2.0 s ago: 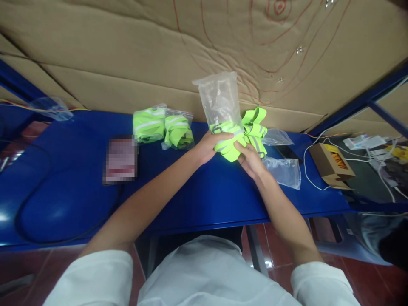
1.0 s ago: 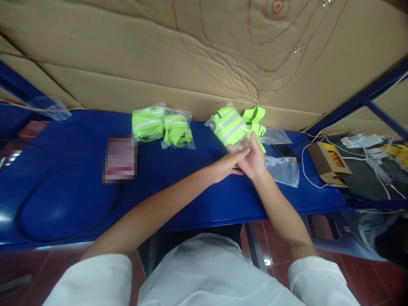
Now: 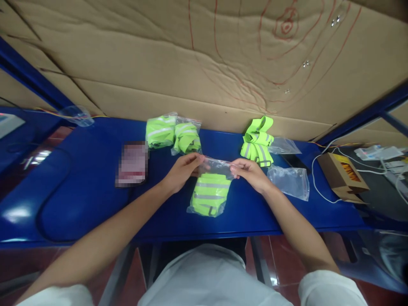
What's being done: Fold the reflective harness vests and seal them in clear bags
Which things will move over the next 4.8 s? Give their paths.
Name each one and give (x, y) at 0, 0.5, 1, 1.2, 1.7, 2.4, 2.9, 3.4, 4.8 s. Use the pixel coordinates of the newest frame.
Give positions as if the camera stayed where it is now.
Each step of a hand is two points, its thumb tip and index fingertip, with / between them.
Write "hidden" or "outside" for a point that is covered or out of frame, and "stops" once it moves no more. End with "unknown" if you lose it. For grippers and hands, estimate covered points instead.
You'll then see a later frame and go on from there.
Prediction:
neon reflective vest in clear zip bag: (210, 191) (213, 188) (209, 192) (210, 193) (211, 192) (213, 189) (214, 193) (215, 194) (216, 198)
left hand: (208, 156)/(206, 163) (210, 165)/(212, 157) (207, 169)/(203, 170) (207, 170)/(214, 170) (209, 165)/(209, 162) (209, 166)/(206, 163) (210, 168)/(208, 170) (214, 170)/(210, 172) (217, 175)/(215, 176)
right hand: (229, 169)/(229, 169) (234, 162)/(233, 163) (232, 169)/(227, 169) (234, 166)/(229, 165) (229, 168)/(227, 164) (229, 166)/(232, 170) (227, 168)/(230, 171) (227, 174)/(228, 174) (224, 178)/(222, 174)

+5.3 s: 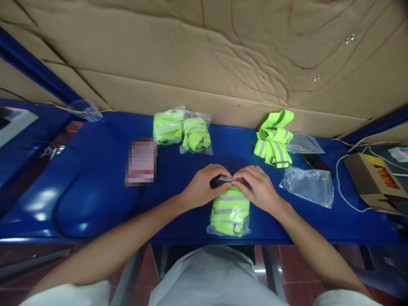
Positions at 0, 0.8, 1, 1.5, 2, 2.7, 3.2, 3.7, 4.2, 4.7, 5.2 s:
neon reflective vest in clear zip bag: (229, 211) (228, 209) (224, 197) (239, 143) (237, 146) stops
neon reflective vest in clear zip bag: (196, 134) (196, 134) (196, 134) (196, 134) (205, 140) (220, 147) (234, 161) (229, 158) (228, 159) (224, 171) (224, 174)
left hand: (232, 182)/(231, 180) (219, 174)/(224, 176) (220, 165)/(223, 166) (199, 149)/(202, 143) (188, 136)/(178, 130) (216, 162)/(215, 165) (223, 177)/(199, 132) (220, 166)/(213, 151) (222, 168)/(214, 151) (215, 177)/(219, 155) (211, 168)/(213, 166)
right hand: (233, 182)/(234, 181) (242, 177)/(240, 178) (245, 173)/(242, 173) (237, 118)/(236, 113) (208, 142)/(211, 119) (222, 166)/(226, 165) (250, 143)/(247, 144) (252, 161)/(249, 156) (256, 159)/(248, 158) (249, 176)/(258, 156) (251, 176)/(252, 177)

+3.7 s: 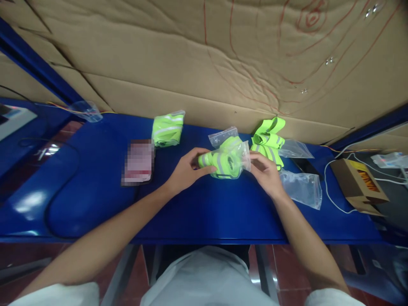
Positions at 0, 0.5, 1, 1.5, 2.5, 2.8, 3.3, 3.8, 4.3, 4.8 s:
neon reflective vest in clear zip bag: (224, 162) (224, 163) (219, 173) (219, 176) (220, 179) (220, 180) (219, 183) (219, 193) (215, 202) (214, 210)
left hand: (216, 168)/(210, 155) (218, 170)/(210, 155) (211, 178)/(215, 158) (207, 169)/(210, 167) (212, 174)/(216, 172) (214, 177)/(219, 175) (215, 175)/(216, 175) (219, 184)/(223, 183) (216, 193)/(222, 193) (216, 198)/(221, 199)
right hand: (245, 164)/(243, 160) (249, 163)/(242, 162) (243, 178)/(250, 159) (244, 178)/(245, 179) (241, 182)/(244, 184) (239, 185)/(239, 185) (238, 185)/(239, 183) (235, 188)/(237, 189) (226, 192)/(223, 194) (226, 196)/(224, 195)

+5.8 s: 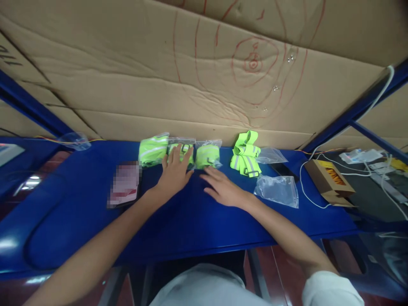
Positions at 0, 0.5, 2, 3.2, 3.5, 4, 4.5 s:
neon reflective vest in clear zip bag: (208, 155) (205, 150) (198, 165) stops
loose neon reflective harness vest: (245, 154) (245, 152) (228, 153) (238, 144) (221, 169) (217, 155) (231, 163)
left hand: (191, 167)/(192, 148) (210, 168)/(213, 166) (222, 147)/(231, 132) (232, 158)/(231, 130) (225, 148)/(223, 142) (205, 127)/(200, 122) (206, 138)/(209, 133)
right hand: (206, 188)/(201, 177) (242, 167)/(252, 152) (242, 157)/(237, 138) (250, 120)/(246, 124) (214, 157)/(207, 153) (242, 145)/(232, 134) (265, 142)/(243, 120)

